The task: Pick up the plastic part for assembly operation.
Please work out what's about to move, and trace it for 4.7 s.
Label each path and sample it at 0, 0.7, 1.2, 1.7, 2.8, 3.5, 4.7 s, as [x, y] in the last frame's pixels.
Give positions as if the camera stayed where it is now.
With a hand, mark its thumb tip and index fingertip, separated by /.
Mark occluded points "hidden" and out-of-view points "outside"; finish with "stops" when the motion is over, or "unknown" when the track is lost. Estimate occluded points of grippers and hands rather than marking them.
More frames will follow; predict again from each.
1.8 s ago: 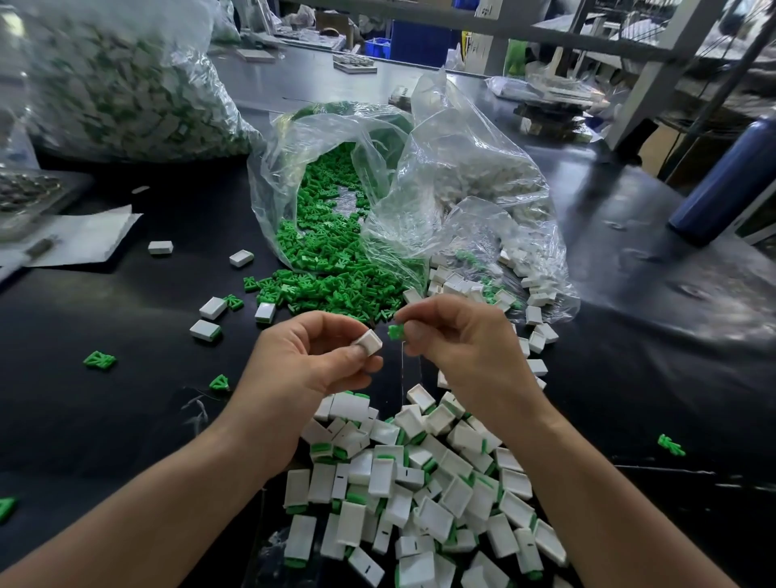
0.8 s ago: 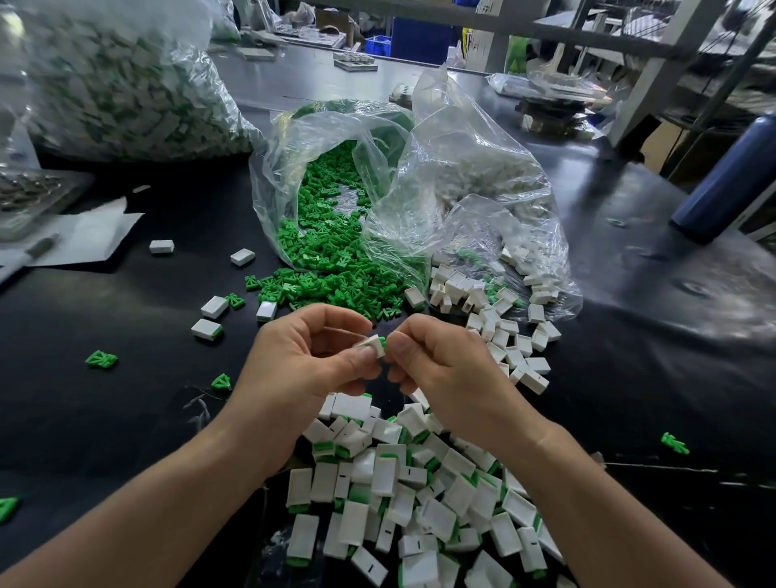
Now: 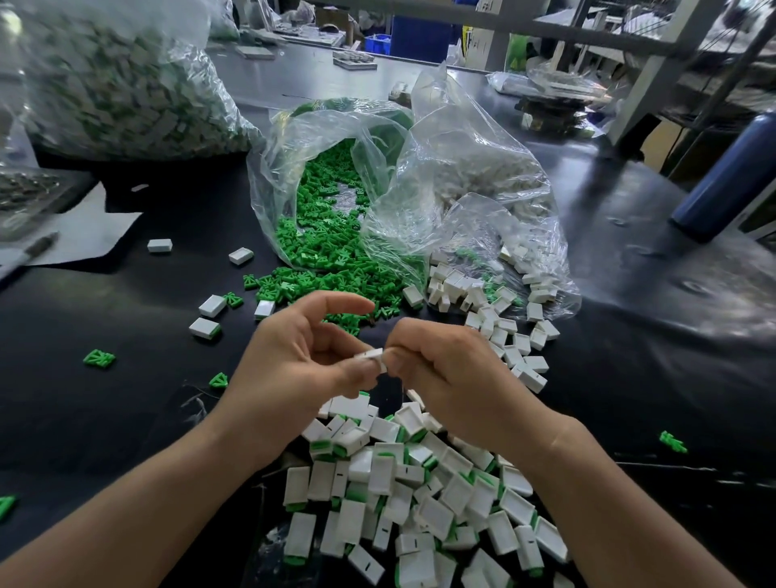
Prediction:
white plastic housing: [375, 359] [376, 348] [378, 348] [381, 346] hidden hidden [255, 553]
left hand: [388, 373]/[382, 309] [397, 363]/[382, 306] [387, 360]/[385, 308] [375, 346]/[378, 298] [381, 360]/[379, 301] [378, 360]/[379, 301] [385, 341]/[398, 330]
right hand: [377, 348]/[397, 374] [389, 304]/[365, 374] [376, 310]/[365, 372] [380, 317]/[334, 370] [377, 321]/[366, 377] [367, 319]/[362, 363] [428, 304]/[427, 290]

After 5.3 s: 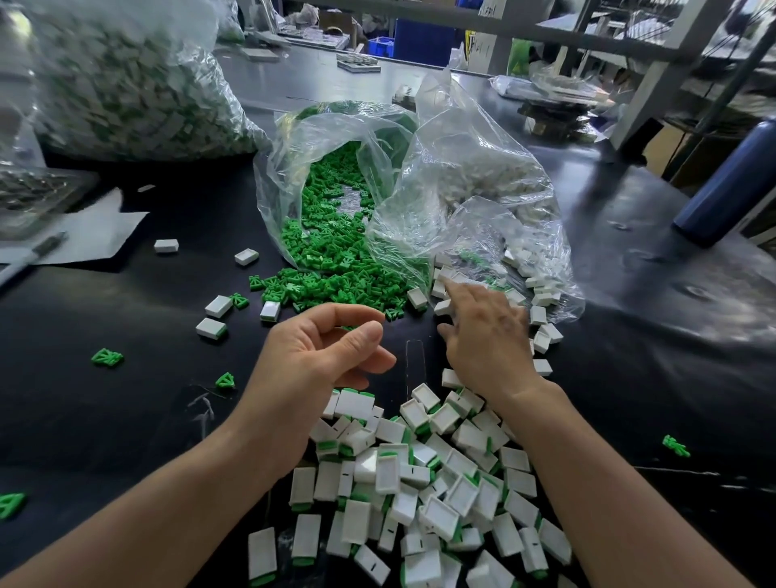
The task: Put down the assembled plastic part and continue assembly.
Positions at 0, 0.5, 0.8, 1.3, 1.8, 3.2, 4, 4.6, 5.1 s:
white plastic housing: hidden hidden [383, 349] [326, 315] [346, 322] [376, 349] [376, 354] [379, 355] [385, 351]
green plastic insert: hidden hidden hidden [354, 335] [386, 351] [390, 341] [387, 353] [393, 349] [399, 345]
left hand: [380, 332]/[389, 319] [378, 333]/[385, 317] [387, 357]/[382, 320] [331, 322]/[338, 299] [351, 326]/[354, 312] [394, 358]/[392, 344] [391, 367]/[390, 329] [394, 373]/[387, 305] [396, 367]/[392, 306]
right hand: [443, 316]/[443, 267] [458, 305]/[455, 262] [376, 334]/[379, 312] [357, 344]/[343, 298] [376, 344]/[366, 316] [388, 339]/[388, 334] [388, 344]/[398, 371] [385, 345]/[397, 370] [405, 307]/[358, 392]

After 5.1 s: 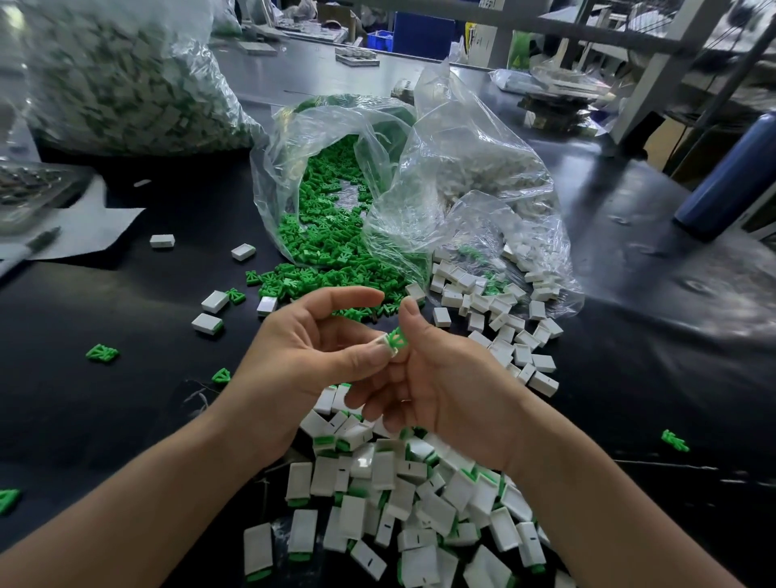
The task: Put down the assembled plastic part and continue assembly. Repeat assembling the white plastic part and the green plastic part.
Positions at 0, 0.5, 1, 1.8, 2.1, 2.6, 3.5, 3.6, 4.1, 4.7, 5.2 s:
white plastic housing: [382, 346] [381, 347] [384, 350] hidden hidden hidden [382, 353] [380, 356] [384, 358] [407, 430] [407, 430]
green plastic insert: [395, 339] [390, 347] [385, 338] hidden hidden hidden [383, 339] [381, 343] [391, 348] [421, 437] [421, 437]
left hand: [392, 362]/[389, 300] [401, 368]/[389, 298] [402, 366]/[384, 294] [382, 359]/[378, 293] [378, 358]/[372, 292] [377, 362]/[371, 295] [389, 360]/[375, 294] [393, 366]/[375, 297] [394, 366]/[382, 301] [382, 351]/[385, 321] [377, 348]/[380, 319]
right hand: [402, 301]/[354, 387] [377, 309]/[365, 372] [386, 317]/[368, 367] [373, 324]/[365, 373] [374, 321]/[343, 338] [371, 319]/[353, 343] [380, 327]/[377, 334] [378, 336]/[373, 339] [387, 334]/[391, 357] [453, 308]/[446, 291] [439, 312]/[436, 299]

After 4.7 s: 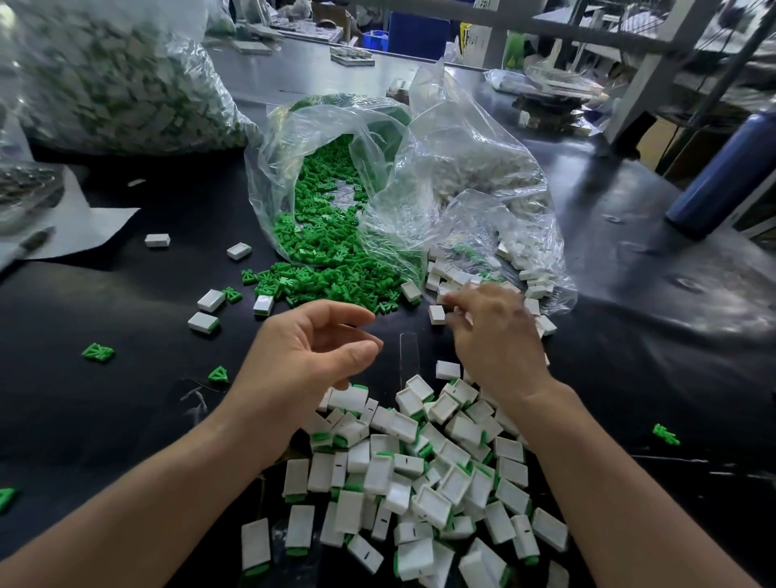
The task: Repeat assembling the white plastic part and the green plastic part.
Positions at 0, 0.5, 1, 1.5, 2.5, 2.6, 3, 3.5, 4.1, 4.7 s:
white plastic housing: [436, 314] [439, 317] [380, 336] [354, 334] [353, 335] [355, 335] [365, 340] [371, 341] [367, 349] [374, 373]
green plastic insert: hidden hidden hidden hidden [407, 332] [408, 334] [393, 323] [388, 336] [380, 349] [384, 343]
left hand: [378, 348]/[381, 318] [374, 345]/[376, 316] [377, 353]/[371, 298] [358, 333]/[355, 302] [372, 339]/[372, 328] [371, 341]/[370, 331] [381, 346]/[375, 317] [381, 349]/[378, 318] [384, 357]/[378, 314] [380, 380]/[396, 320]
right hand: [448, 306]/[442, 289] [435, 310]/[432, 297] [377, 329]/[385, 323] [377, 318]/[379, 275] [398, 327]/[399, 316] [401, 327]/[404, 322] [392, 330]/[388, 317] [383, 339]/[378, 329] [382, 342]/[393, 367] [382, 365]/[385, 380]

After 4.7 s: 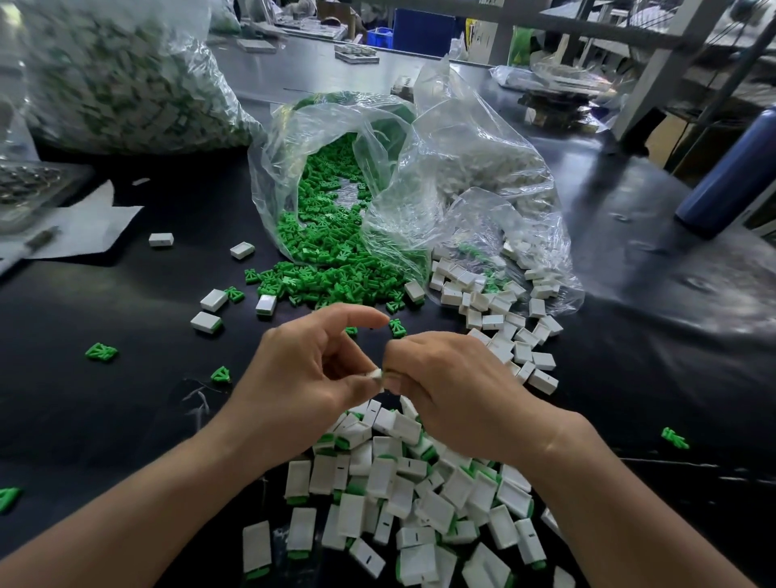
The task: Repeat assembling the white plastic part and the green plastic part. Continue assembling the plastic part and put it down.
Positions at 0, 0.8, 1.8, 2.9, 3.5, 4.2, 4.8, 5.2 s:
white plastic housing: [375, 377] [378, 339] [378, 351] hidden hidden [381, 352] [380, 354] [383, 364]
left hand: [383, 381]/[399, 321] [388, 352]/[384, 289] [376, 348]/[386, 298] [384, 352]/[392, 295] [377, 355]/[383, 280] [379, 347]/[378, 277] [388, 354]/[371, 294] [396, 362]/[384, 297]
right hand: [384, 366]/[388, 381] [397, 301]/[358, 375] [375, 323]/[365, 369] [383, 320]/[364, 374] [369, 312]/[329, 333] [386, 302]/[331, 367] [377, 330]/[378, 337] [381, 336]/[387, 352]

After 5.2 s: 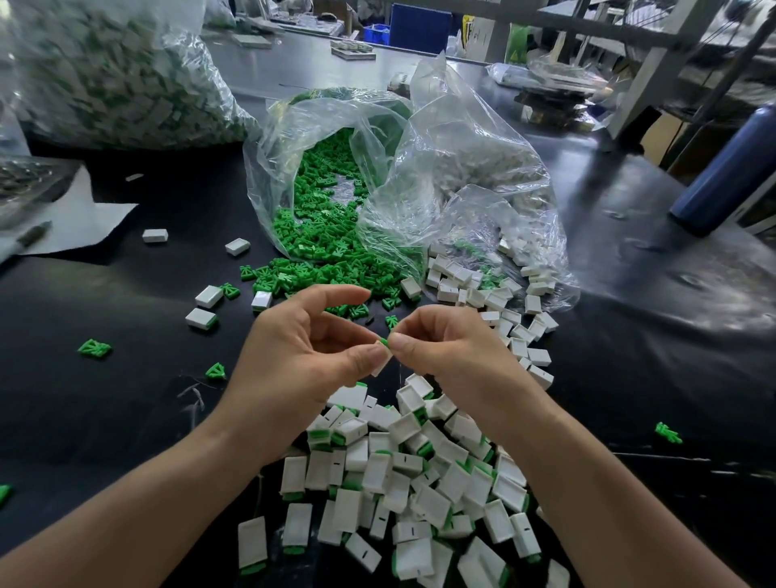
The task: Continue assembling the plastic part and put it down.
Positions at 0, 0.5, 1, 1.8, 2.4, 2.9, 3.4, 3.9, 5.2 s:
green plastic insert: [392, 321] [392, 321] [392, 321] [392, 321] [392, 321] [395, 330] [400, 326] [383, 323] [380, 337]
left hand: [393, 357]/[381, 293] [399, 351]/[396, 318] [381, 337]/[385, 317] [390, 352]/[378, 306] [372, 346]/[367, 308] [384, 356]/[382, 337] [379, 351]/[379, 333] [379, 351]/[374, 322] [386, 354]/[387, 326]
right hand: [378, 332]/[383, 348] [473, 286]/[481, 257] [466, 298]/[463, 295] [370, 334]/[386, 329] [392, 324]/[380, 285] [389, 331]/[378, 306] [395, 303]/[393, 319] [390, 323]/[383, 320] [381, 335]/[374, 346]

